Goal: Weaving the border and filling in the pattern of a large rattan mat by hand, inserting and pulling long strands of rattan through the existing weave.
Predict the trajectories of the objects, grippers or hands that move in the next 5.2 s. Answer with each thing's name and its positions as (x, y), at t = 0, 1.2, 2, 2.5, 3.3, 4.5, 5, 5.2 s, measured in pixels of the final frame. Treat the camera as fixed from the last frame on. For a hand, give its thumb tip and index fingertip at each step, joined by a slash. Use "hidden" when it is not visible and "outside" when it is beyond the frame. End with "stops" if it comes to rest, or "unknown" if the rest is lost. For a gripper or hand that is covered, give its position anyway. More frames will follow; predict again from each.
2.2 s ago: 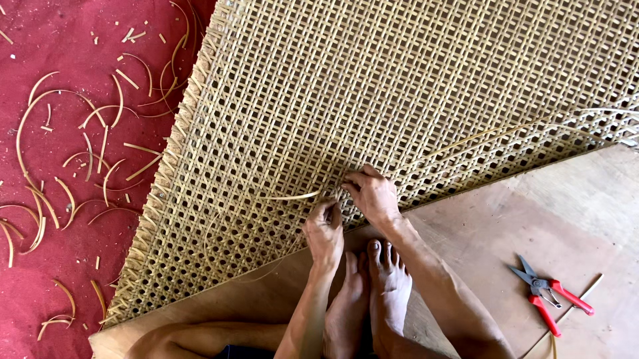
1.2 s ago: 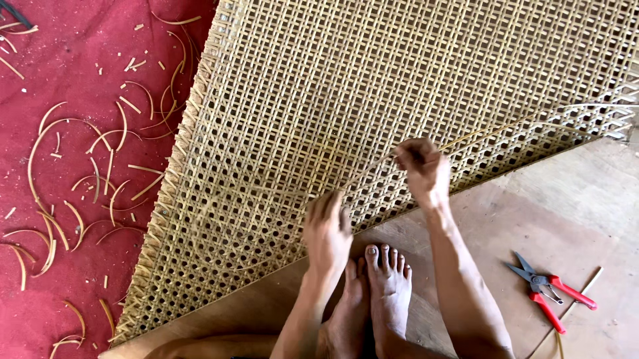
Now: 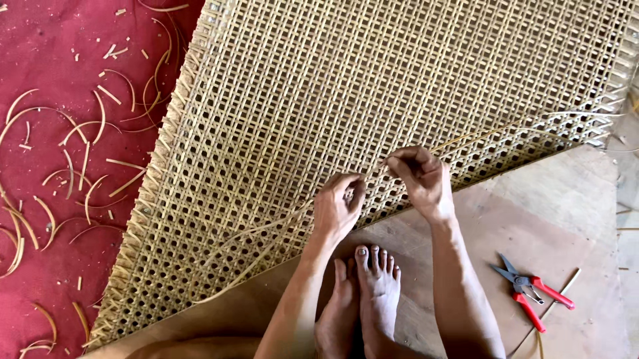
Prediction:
long rattan strand: (373, 172) (297, 217) (361, 174) (305, 204) (382, 162) (413, 182) (425, 187) (465, 176)
left hand: (362, 183)/(361, 177) (344, 202)/(344, 198) (347, 191)/(350, 183) (298, 239)/(289, 229) (310, 211)/(310, 201) (307, 205)/(310, 196) (302, 209)/(306, 191) (304, 211)/(308, 191)
right hand: (386, 164)/(384, 163) (346, 188)/(349, 183) (381, 157)/(383, 158) (365, 168)/(353, 174) (399, 153)/(407, 140) (405, 161)/(417, 140) (421, 159)/(432, 146) (456, 147)/(452, 133)

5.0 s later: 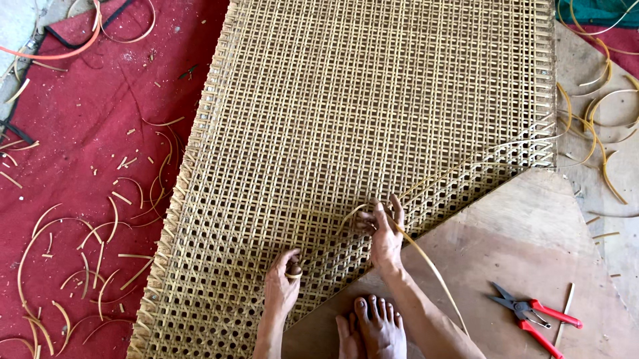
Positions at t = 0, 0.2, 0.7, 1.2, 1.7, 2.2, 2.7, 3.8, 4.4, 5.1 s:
long rattan strand: (397, 228) (428, 212) (381, 218) (422, 204) hidden hidden hidden hidden hidden hidden
long rattan strand: hidden hidden hidden hidden (463, 225) (383, 256) (328, 238) (311, 247) (316, 244) (313, 238)
left hand: (296, 268)/(297, 250) (298, 270)/(299, 250) (303, 263)/(300, 252) (302, 260)/(298, 252) (373, 245)/(373, 235) (290, 307)/(287, 323) (342, 259)/(343, 253) (347, 250)/(347, 244) (342, 244)/(344, 238) (358, 240)/(358, 234)
right hand: (383, 205)/(393, 192) (408, 190)/(405, 179) (355, 218)/(344, 215) (446, 185)/(435, 177) (525, 206)/(493, 199) (439, 210)/(426, 220) (356, 297)/(349, 271) (355, 232)/(356, 231) (351, 228)/(352, 225) (362, 221)/(365, 218)

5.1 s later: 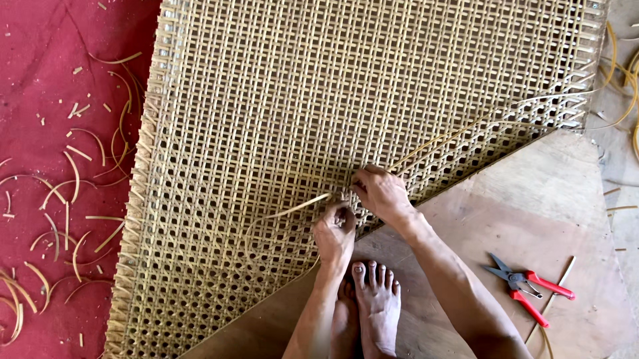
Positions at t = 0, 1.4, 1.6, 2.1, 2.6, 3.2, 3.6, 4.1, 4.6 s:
long rattan strand: (300, 206) (290, 196) (280, 184) (294, 187) (282, 179) (283, 179) (282, 179) (337, 193) (411, 149)
left hand: (349, 209)/(350, 203) (347, 193)/(350, 190) (345, 194)/(349, 187) (372, 184)/(371, 179) (364, 205)/(363, 200) (362, 191)/(361, 187) (362, 186)/(360, 174) (319, 225)/(317, 211) (284, 218)/(274, 212)
right hand: (355, 188)/(358, 185) (355, 182)/(358, 175) (366, 171)/(369, 167) (389, 155)/(391, 151) (367, 179)/(372, 171) (367, 180)/(370, 167) (375, 164)/(377, 162) (391, 152)/(392, 142) (549, 81)/(538, 84)

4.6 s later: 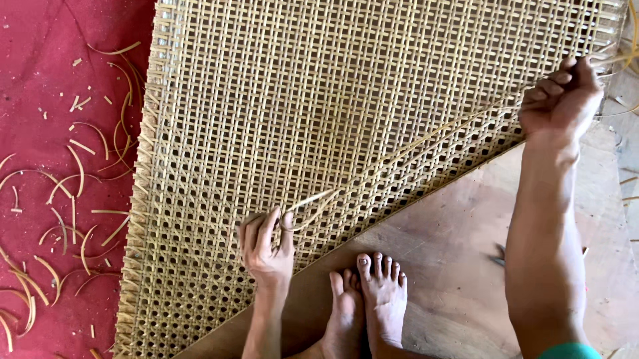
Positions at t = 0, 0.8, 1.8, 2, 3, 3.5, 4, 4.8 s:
long rattan strand: (419, 143) (399, 153) (439, 136) (449, 128) (454, 123) (454, 123) hidden hidden
left hand: (289, 215)/(278, 209) (323, 202)/(329, 181) (328, 203)/(323, 176) (338, 210)/(333, 187) (361, 293)/(356, 273) unknown
right hand: (567, 67)/(555, 71) (425, 129)/(414, 139) (523, 107)/(502, 107) (528, 110)/(514, 104) (376, 231)/(379, 209) (378, 213)/(381, 190) outside/(225, 325) (306, 297)/(305, 283)

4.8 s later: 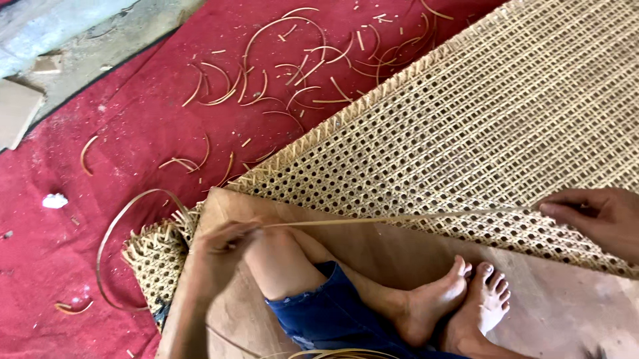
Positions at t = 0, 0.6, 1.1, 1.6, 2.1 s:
long rattan strand: (389, 218) (341, 207) (375, 219) (392, 200) (340, 184)
left hand: (258, 236)/(264, 225) (115, 196)/(117, 192) (211, 160)/(217, 147) (363, 202)/(356, 202) (319, 179)/(319, 174)
right hand: (545, 210)/(536, 207) (575, 221)/(575, 223) (494, 233)/(498, 244) (424, 209)/(424, 218) (361, 192)/(367, 203)

